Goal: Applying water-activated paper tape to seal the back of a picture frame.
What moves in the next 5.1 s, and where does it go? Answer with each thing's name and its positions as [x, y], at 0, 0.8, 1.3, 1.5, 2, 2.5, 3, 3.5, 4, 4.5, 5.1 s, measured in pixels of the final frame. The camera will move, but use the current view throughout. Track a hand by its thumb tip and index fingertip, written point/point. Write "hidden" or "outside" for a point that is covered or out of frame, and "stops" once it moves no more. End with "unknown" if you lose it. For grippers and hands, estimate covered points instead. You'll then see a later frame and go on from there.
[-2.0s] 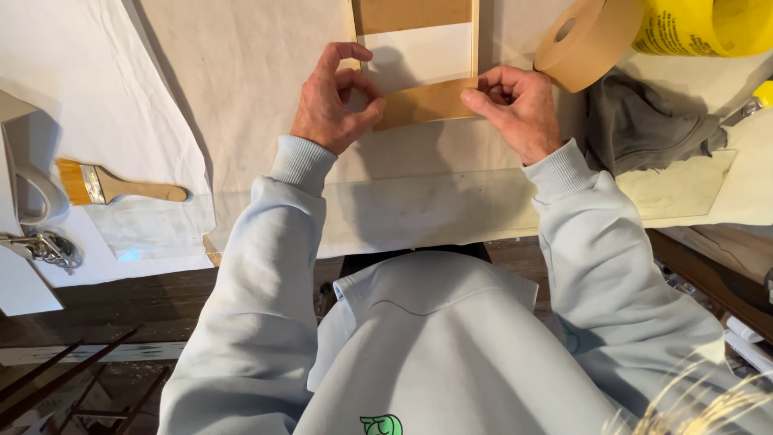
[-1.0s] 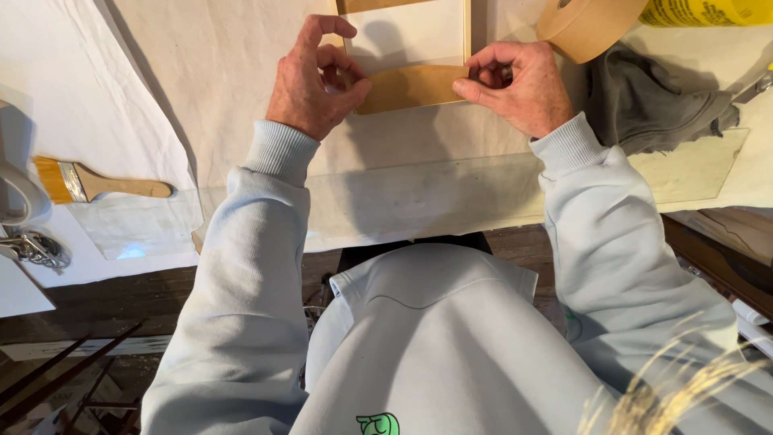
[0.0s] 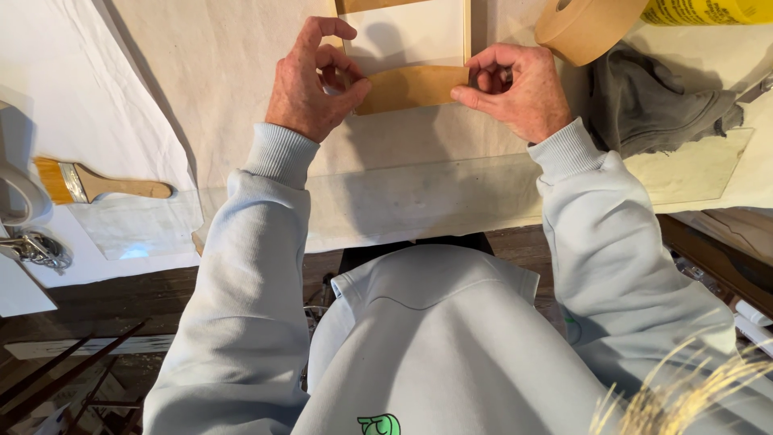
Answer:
left hand: [364, 88]/[351, 37] [363, 87]/[351, 37] [364, 105]/[360, 41] [362, 107]/[361, 47] [356, 108]/[330, 52] [361, 113]/[325, 74] [361, 112]/[330, 77] [358, 115]/[332, 76] [316, 273]/[310, 262] [366, 279]/[368, 269] [357, 116]/[344, 120]
right hand: [458, 96]/[468, 79] [457, 96]/[467, 76] [456, 95]/[467, 73] [456, 95]/[465, 74] [465, 110]/[483, 70] [460, 97]/[486, 68] [459, 96]/[487, 70] [460, 100]/[489, 76] [515, 261]/[518, 242] [463, 272]/[464, 261] [460, 108]/[508, 64]

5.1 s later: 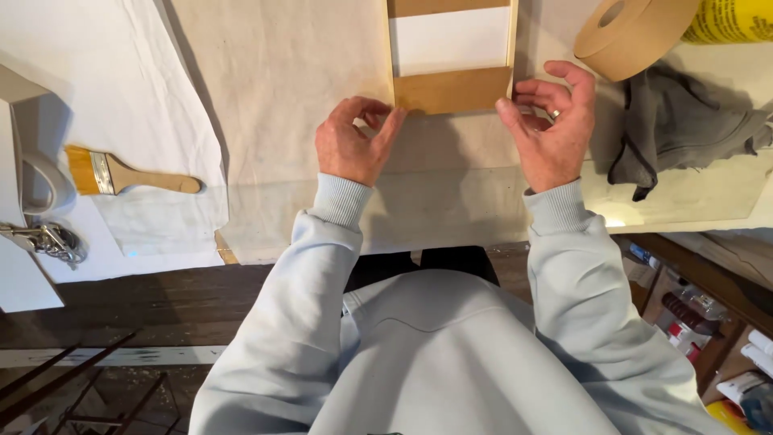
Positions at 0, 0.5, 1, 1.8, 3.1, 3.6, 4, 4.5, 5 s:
left hand: [398, 114]/[384, 117] [399, 110]/[386, 113] [398, 110]/[385, 113] [397, 150]/[398, 115] [401, 149]/[389, 116] [400, 152]/[390, 124] [402, 122]/[394, 110] [397, 118]/[393, 111] [396, 128]/[384, 107]
right hand: [498, 109]/[549, 69] [495, 107]/[539, 68] [493, 107]/[534, 69] [425, 154]/[405, 135] [425, 114]/[423, 115] [399, 114]/[395, 115] [493, 114]/[493, 106] [491, 110]/[488, 102] [418, 109]/[413, 105]

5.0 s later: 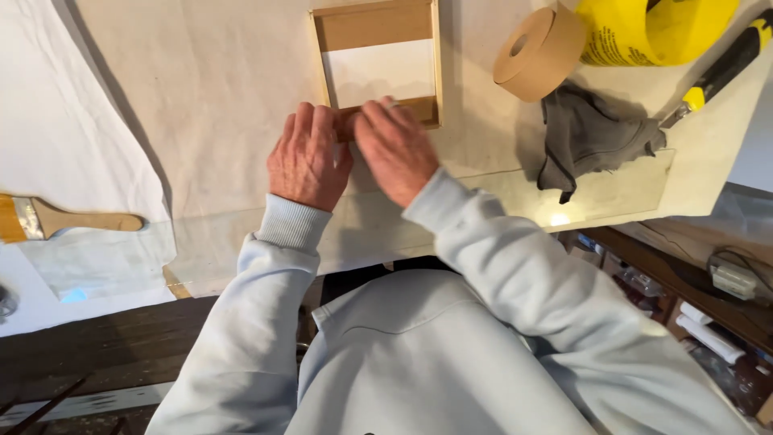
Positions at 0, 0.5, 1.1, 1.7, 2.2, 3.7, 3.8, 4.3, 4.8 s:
dark grey cloth rag: [592, 135] [592, 135] [592, 135] [488, 150] [458, 156] [412, 135] [409, 140] [405, 137] [438, 125]
left hand: [346, 146]/[331, 128] [340, 143]/[334, 130] [337, 136]/[340, 126] [389, 182]/[368, 135] [384, 168]/[364, 138] [369, 165]/[354, 138] [371, 165]/[357, 140] [358, 161]/[350, 140] [365, 163]/[351, 142]
right hand: [366, 126]/[360, 123] [428, 126]/[419, 118] [453, 141]/[441, 118] [479, 143]/[457, 127] [425, 138]/[410, 130] [386, 124]/[377, 124] [374, 123]/[365, 124] [381, 121]/[361, 109] [431, 126]/[408, 116]

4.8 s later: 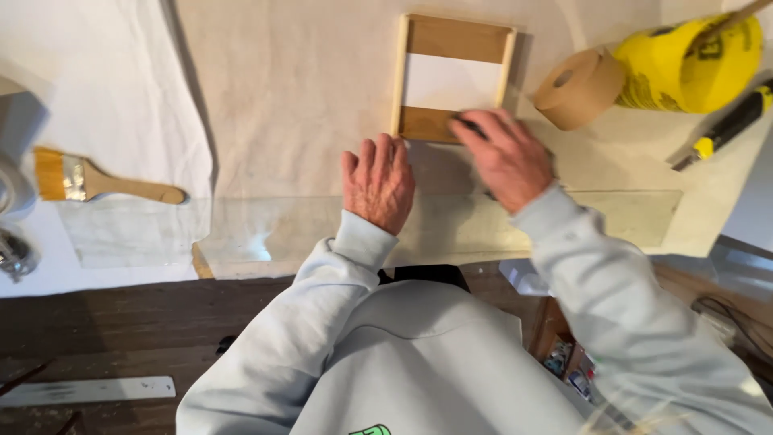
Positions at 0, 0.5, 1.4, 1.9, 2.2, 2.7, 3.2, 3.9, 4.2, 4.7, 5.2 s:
brown paper tape strip: [444, 126] [444, 126] [444, 126] [444, 126] [444, 126] [409, 122] [402, 109] [393, 90] [392, 90] [381, 88] [381, 88]
small square wooden picture frame: [453, 82] [453, 82] [453, 82] [453, 82] [453, 82] [439, 87] [475, 40] [434, 95] [429, 92] [421, 96] [421, 96]
roll of brown paper tape: [579, 88] [579, 88] [579, 88] [579, 88] [579, 88] [579, 88] [579, 88] [579, 88] [579, 88] [592, 99] [544, 180]
dark grey cloth rag: [481, 135] [495, 146] [521, 157] [563, 194] [603, 157] stops
left hand: [404, 162]/[396, 139] [411, 167]/[402, 144] [412, 169]/[399, 139] [406, 159]/[391, 137] [448, 183]/[443, 163] [425, 179]/[408, 150] [359, 74]/[374, 50] [378, 122]/[379, 110] [387, 129]/[380, 110] [600, 124]/[592, 64] [541, 213]/[521, 143]
right hand: [473, 136]/[453, 123] [491, 134]/[474, 117] [449, 143]/[439, 128] [576, 177]/[563, 152] [516, 153]/[526, 121] [485, 79]/[502, 32] [571, 44]/[566, 2] [476, 152]/[493, 119] [475, 149]/[490, 118] [622, 162]/[644, 145] [521, 222]/[520, 179]

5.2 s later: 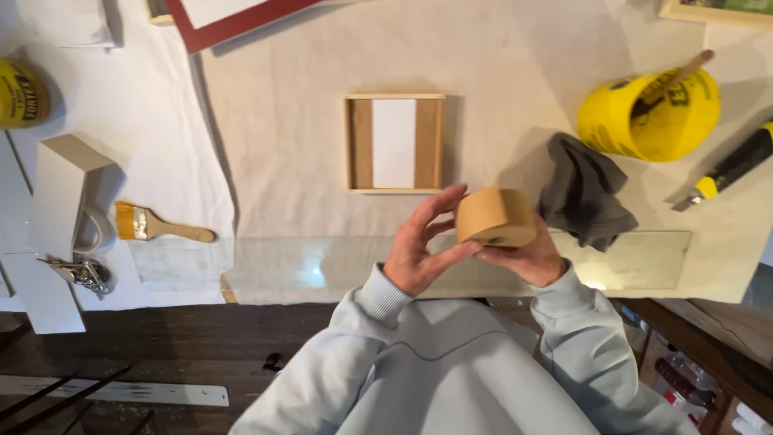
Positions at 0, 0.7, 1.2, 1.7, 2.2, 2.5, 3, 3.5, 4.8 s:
roll of brown paper tape: [495, 217] [436, 181] [435, 189] [435, 189] [432, 190] [433, 190] [432, 190] [486, 195] [488, 190]
left hand: [482, 250]/[462, 187] [327, 193]/[326, 184] [334, 201]/[330, 186] [333, 201]/[331, 186] [333, 198]/[334, 188] [331, 197]/[334, 186] [334, 197]/[338, 188] [341, 197]/[341, 190] [346, 199]/[346, 193]
right hand: [484, 257]/[484, 216] [397, 214]/[411, 166] [401, 217]/[410, 176] [402, 216]/[410, 175] [401, 217]/[409, 175] [406, 216]/[414, 175] [409, 216]/[417, 175] [470, 218]/[484, 183] [481, 217]/[493, 179]

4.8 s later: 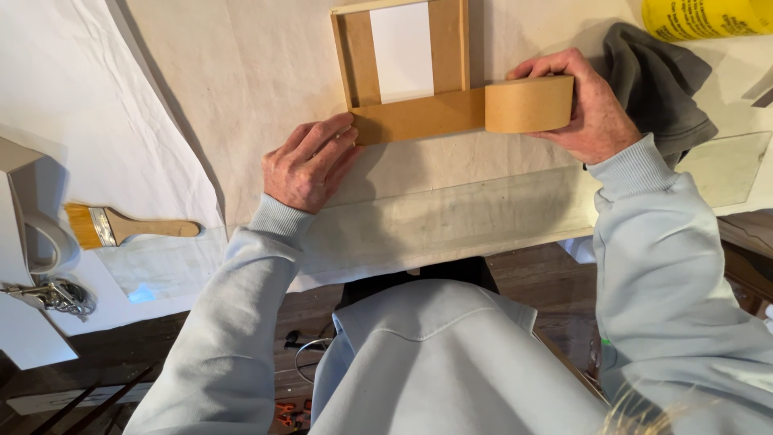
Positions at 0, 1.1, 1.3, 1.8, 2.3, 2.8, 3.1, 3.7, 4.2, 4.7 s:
roll of brown paper tape: [529, 104] [514, 105] [513, 107] [508, 103] [505, 108] [512, 100] [511, 84] [521, 68] stops
left hand: [351, 141]/[350, 132] [347, 137]/[346, 129] [346, 135]/[344, 127] [348, 136]/[346, 127] [425, 102]/[427, 99] [446, 140]/[437, 131] [464, 216]/[461, 205] [514, 168]/[491, 150] [502, 130]/[488, 119] [491, 123]/[483, 120]
right hand: [522, 140]/[539, 84] [513, 133]/[524, 80] [515, 131]/[522, 81] [512, 127]/[519, 72] [504, 124]/[514, 70] [522, 114]/[536, 57] [519, 91]/[533, 45] [526, 166]/[532, 149] [524, 129]/[529, 114] [520, 138]/[530, 121]

